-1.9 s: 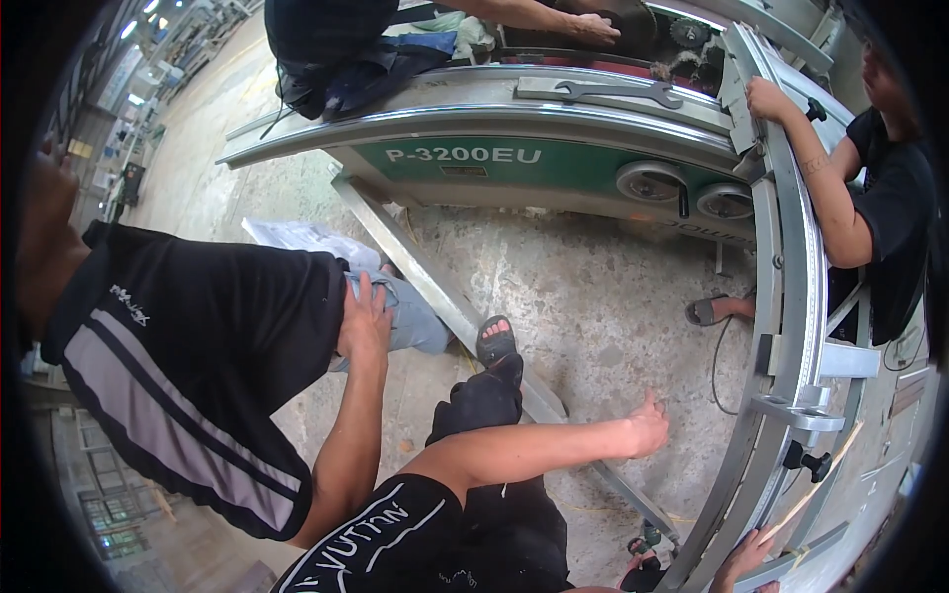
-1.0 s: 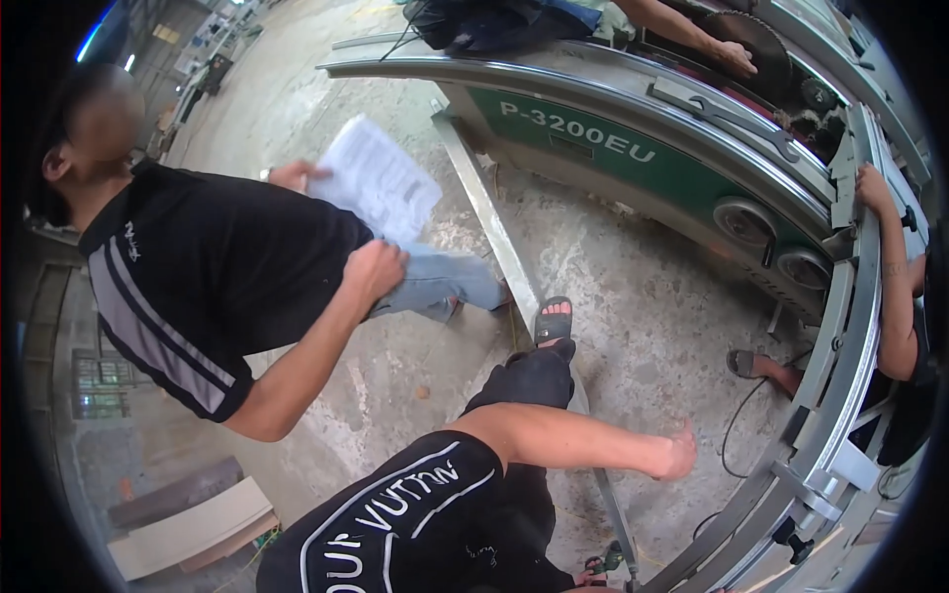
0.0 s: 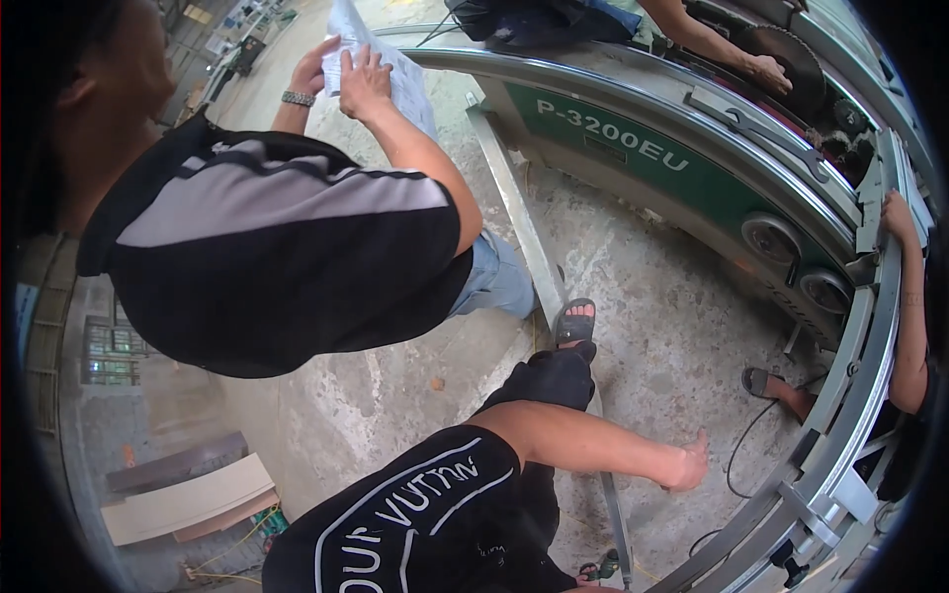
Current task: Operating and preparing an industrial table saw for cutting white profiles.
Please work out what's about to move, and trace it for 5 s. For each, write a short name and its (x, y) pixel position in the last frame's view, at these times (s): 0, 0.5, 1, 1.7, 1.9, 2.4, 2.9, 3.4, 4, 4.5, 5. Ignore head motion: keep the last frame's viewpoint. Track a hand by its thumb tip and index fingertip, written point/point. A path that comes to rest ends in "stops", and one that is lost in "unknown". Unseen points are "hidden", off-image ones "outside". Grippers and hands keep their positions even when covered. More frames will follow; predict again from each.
left hand: (677, 484)/(685, 473) (676, 484)/(682, 473) (674, 482)/(681, 473) (673, 484)/(679, 474) (677, 489)/(685, 479) (675, 481)/(682, 472) (660, 480)/(678, 470) (656, 477)/(675, 467) (662, 481)/(674, 472) stops

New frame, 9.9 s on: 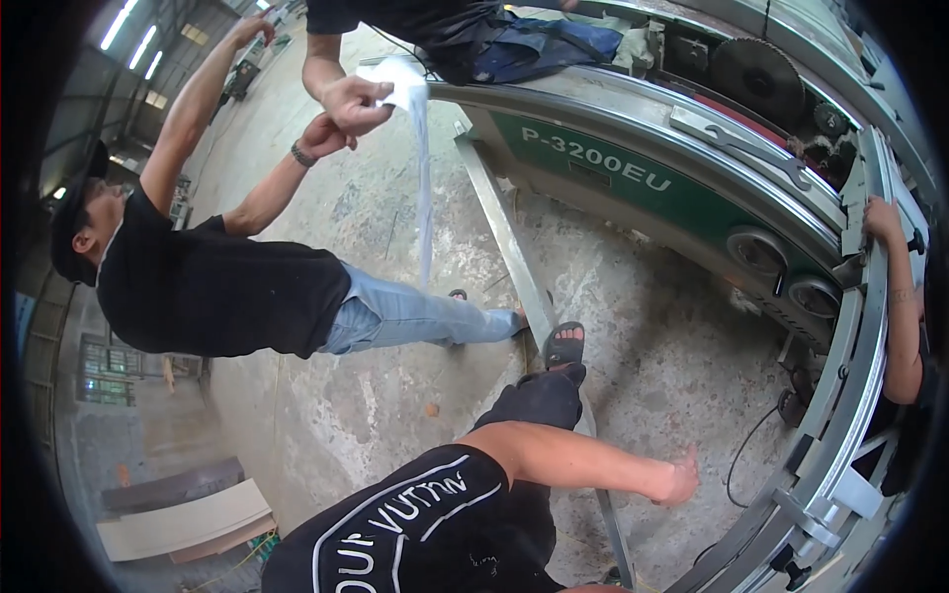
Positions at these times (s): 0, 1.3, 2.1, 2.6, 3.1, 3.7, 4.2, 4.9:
thin wooden stick: hidden hidden outside (769, 592) (776, 585) hidden hidden (786, 592)
left hand: (671, 498)/(676, 488) (693, 514)/(708, 508) (656, 492)/(657, 487) (641, 493)/(656, 486) (645, 489)/(661, 483) (649, 480)/(662, 472) (648, 468)/(654, 462) (647, 482)/(650, 478)
right hand: outside outside/(731, 587) (725, 579)/(735, 576) outside outside outside (786, 591)/(788, 591) outside/(794, 584)

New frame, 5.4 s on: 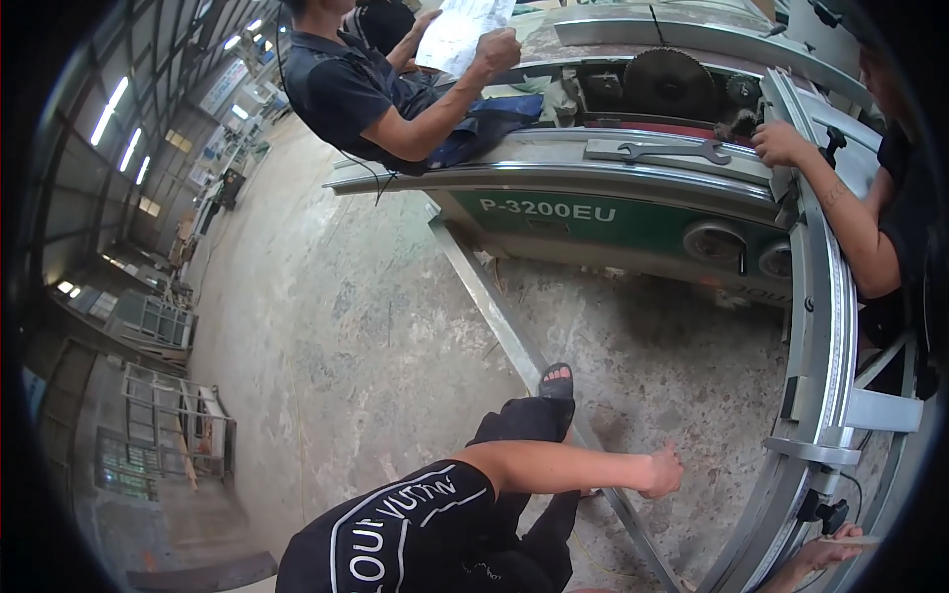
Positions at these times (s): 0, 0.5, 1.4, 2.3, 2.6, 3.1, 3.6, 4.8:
thin wooden stick: hidden hidden hidden (879, 502) hidden hidden hidden (898, 429)

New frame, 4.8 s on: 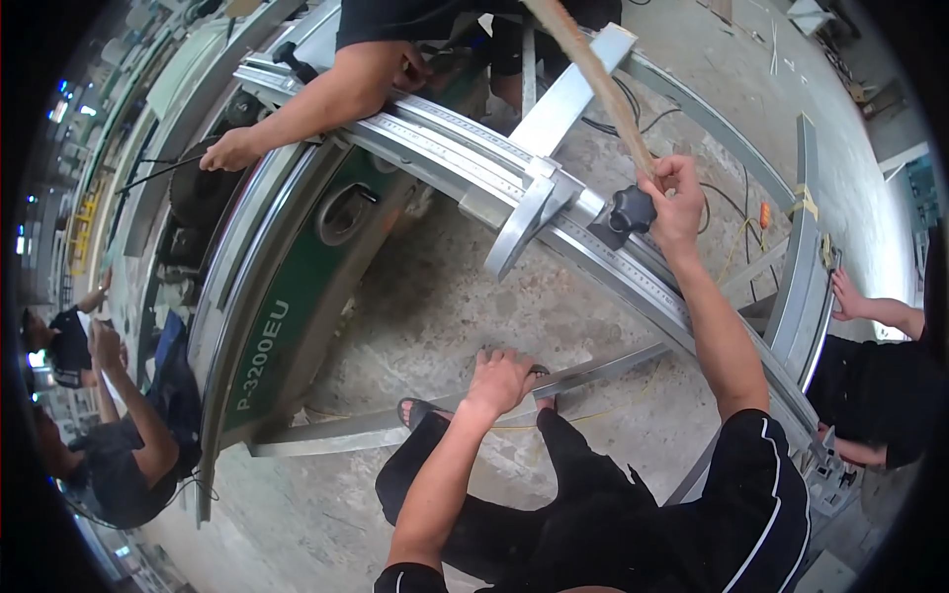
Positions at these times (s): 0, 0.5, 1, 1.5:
thin wooden stick: (592, 73) (517, 141) (523, 145) (513, 149)

